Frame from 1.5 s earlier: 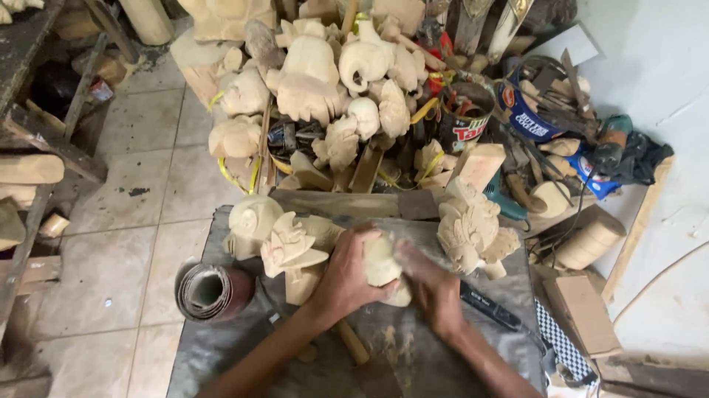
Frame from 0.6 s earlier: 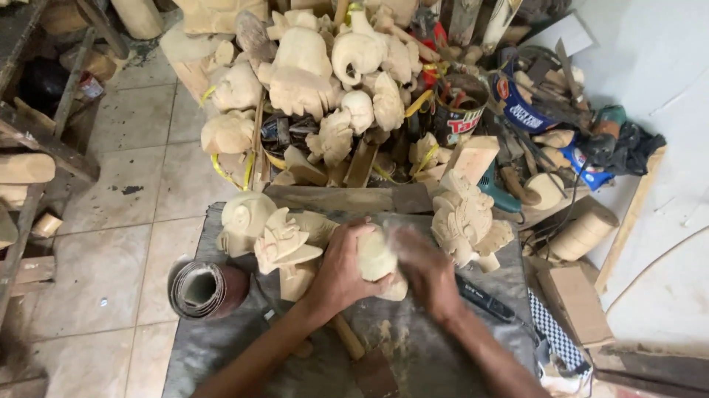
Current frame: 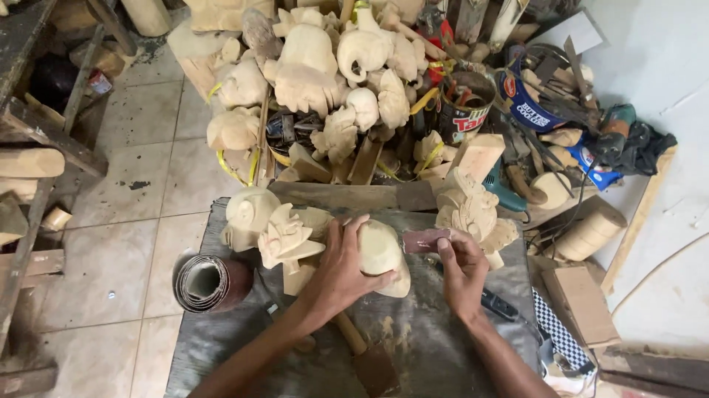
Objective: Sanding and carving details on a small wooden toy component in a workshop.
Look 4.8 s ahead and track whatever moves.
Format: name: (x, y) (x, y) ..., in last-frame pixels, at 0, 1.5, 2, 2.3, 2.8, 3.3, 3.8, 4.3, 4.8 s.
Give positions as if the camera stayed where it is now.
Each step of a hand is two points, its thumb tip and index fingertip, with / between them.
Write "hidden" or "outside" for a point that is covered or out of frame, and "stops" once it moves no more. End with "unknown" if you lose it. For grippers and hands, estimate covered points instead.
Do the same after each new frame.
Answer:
small piece of sandpaper: (423, 241) (403, 239) (383, 258) (395, 247) (389, 257) (427, 253) (430, 243) (408, 240) (424, 255)
left hand: (393, 278)/(365, 216) (400, 284)/(378, 224) (401, 286)/(375, 227) (398, 285)/(375, 224) (398, 286)/(376, 225) (398, 285)/(378, 221) (390, 284)/(373, 216) (387, 291)/(374, 225) (398, 279)/(368, 226)
right hand: (443, 241)/(438, 232) (396, 248)/(396, 246) (391, 277)/(384, 265) (407, 272)/(387, 258) (402, 269)/(387, 259) (437, 269)/(423, 266) (449, 245)/(440, 230) (418, 256)/(407, 244) (436, 266)/(423, 254)

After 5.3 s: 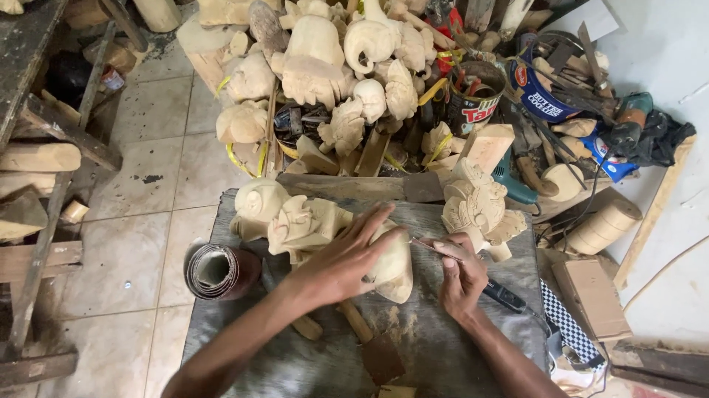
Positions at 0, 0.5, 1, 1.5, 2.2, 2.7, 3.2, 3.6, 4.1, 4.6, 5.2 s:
rounded pale wooden puppet head: (391, 260) (388, 243) (384, 253) (393, 250) (392, 248) (386, 237) (387, 232) (386, 230) (389, 237) stops
small piece of sandpaper: (434, 247) (439, 244) (437, 238) (448, 236) (445, 233) (414, 223) (395, 234) (394, 238) (414, 226) (439, 227) (389, 251)
left hand: (355, 286)/(400, 228) (389, 273)/(375, 211) (383, 290)/(365, 223) (403, 283)/(364, 217) (404, 274)/(367, 211) (399, 268)/(368, 212) (395, 269)/(377, 209) (395, 267)/(381, 213) (397, 270)/(383, 208) (391, 285)/(385, 219) (391, 282)/(382, 220)
right hand: (448, 259)/(435, 247) (458, 259)/(443, 245) (457, 256)/(440, 242) (473, 253)/(458, 236) (468, 249)/(455, 233) (426, 242)/(417, 226) (406, 261)/(387, 252) (398, 261)/(384, 252) (414, 249)/(406, 233) (464, 235)/(452, 218) (396, 273)/(383, 263)

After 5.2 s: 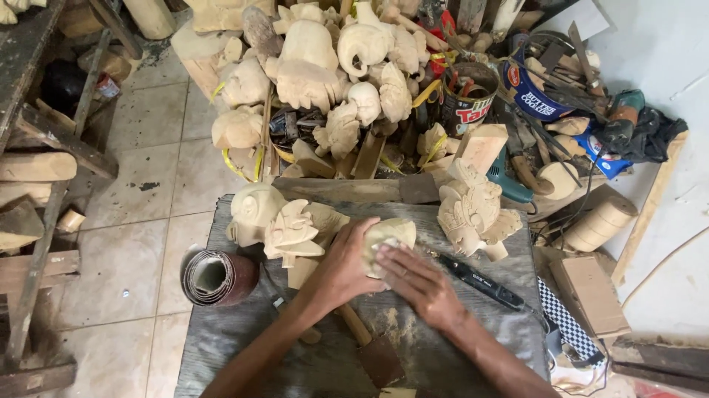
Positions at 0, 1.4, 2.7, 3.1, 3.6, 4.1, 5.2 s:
small piece of sandpaper: (385, 252) (378, 265) (434, 302) stops
black rotary carving tool: (481, 283) (481, 283) (462, 279) (458, 280) (464, 255) (416, 231) (402, 240)
left hand: (387, 283)/(378, 222) (386, 264)/(380, 206) (394, 270)/(362, 207) (395, 274)/(370, 214) (397, 277)/(370, 216) (392, 267)/(366, 203) (395, 268)/(375, 214)
right hand: (392, 275)/(380, 264) (390, 273)/(377, 259) (464, 282)/(462, 270) (475, 296)/(473, 261) (482, 275)/(486, 232) (440, 249)/(438, 208) (430, 266)/(420, 213)

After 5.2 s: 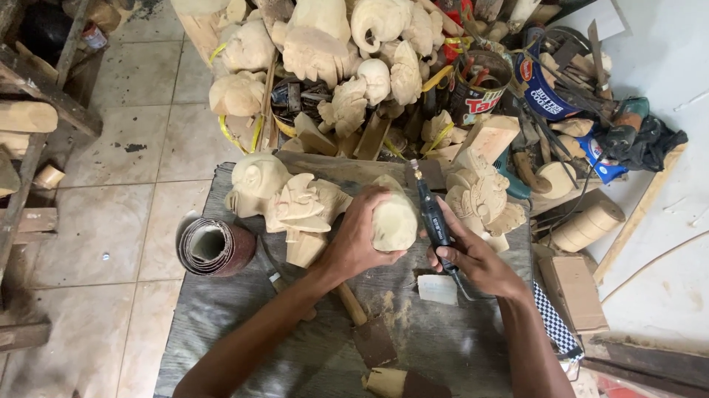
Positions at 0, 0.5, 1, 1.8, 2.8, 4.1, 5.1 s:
rounded pale wooden puppet head: (392, 220) (389, 206) stops
black rotary carving tool: (434, 221) (440, 237) (438, 234) (431, 240) (435, 232) (430, 242) (437, 236)
left hand: (401, 252)/(387, 195) (404, 236)/(381, 181) (401, 237)/(389, 176) stops
right hand: (440, 252)/(436, 197) (436, 264)/(436, 225) (435, 255)/(429, 228) (429, 253)/(422, 235) (428, 251)/(426, 243) (425, 259)/(418, 240) (426, 250)/(427, 244)

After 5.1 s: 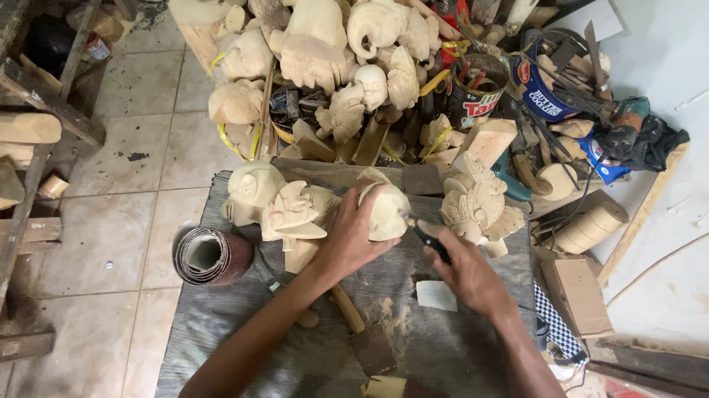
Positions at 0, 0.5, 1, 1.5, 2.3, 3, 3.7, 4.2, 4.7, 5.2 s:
black rotary carving tool: (432, 243) (435, 244) (434, 244) (437, 242) (426, 252) (437, 246) (436, 250) (446, 236) (426, 246) (421, 248)
right hand: (421, 258)/(422, 251) (431, 263)/(425, 249) (429, 262)/(421, 245) (431, 269)/(430, 253) (422, 271)/(407, 249) (436, 272)/(435, 252) (434, 277)/(420, 249) (443, 254)/(444, 217) (434, 261)/(422, 234) (429, 263)/(414, 239)

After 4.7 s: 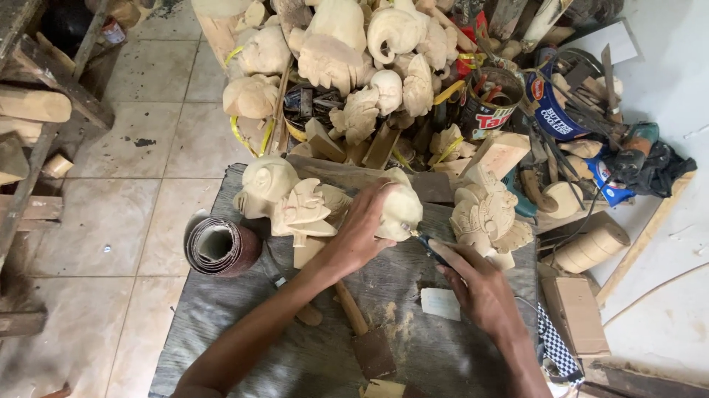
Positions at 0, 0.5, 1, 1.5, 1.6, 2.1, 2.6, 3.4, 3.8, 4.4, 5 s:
left hand: (397, 244)/(398, 184) (408, 243)/(390, 185) (409, 244)/(385, 186) (405, 246)/(384, 186) (405, 248)/(383, 186) (407, 246)/(381, 190) (407, 243)/(383, 187) stops
right hand: (445, 268)/(436, 240) (439, 270)/(427, 245) (441, 271)/(429, 243) (434, 267)/(425, 246) (433, 270)/(423, 246) (434, 270)/(427, 245) (436, 270)/(429, 244) (432, 272)/(423, 247) stops

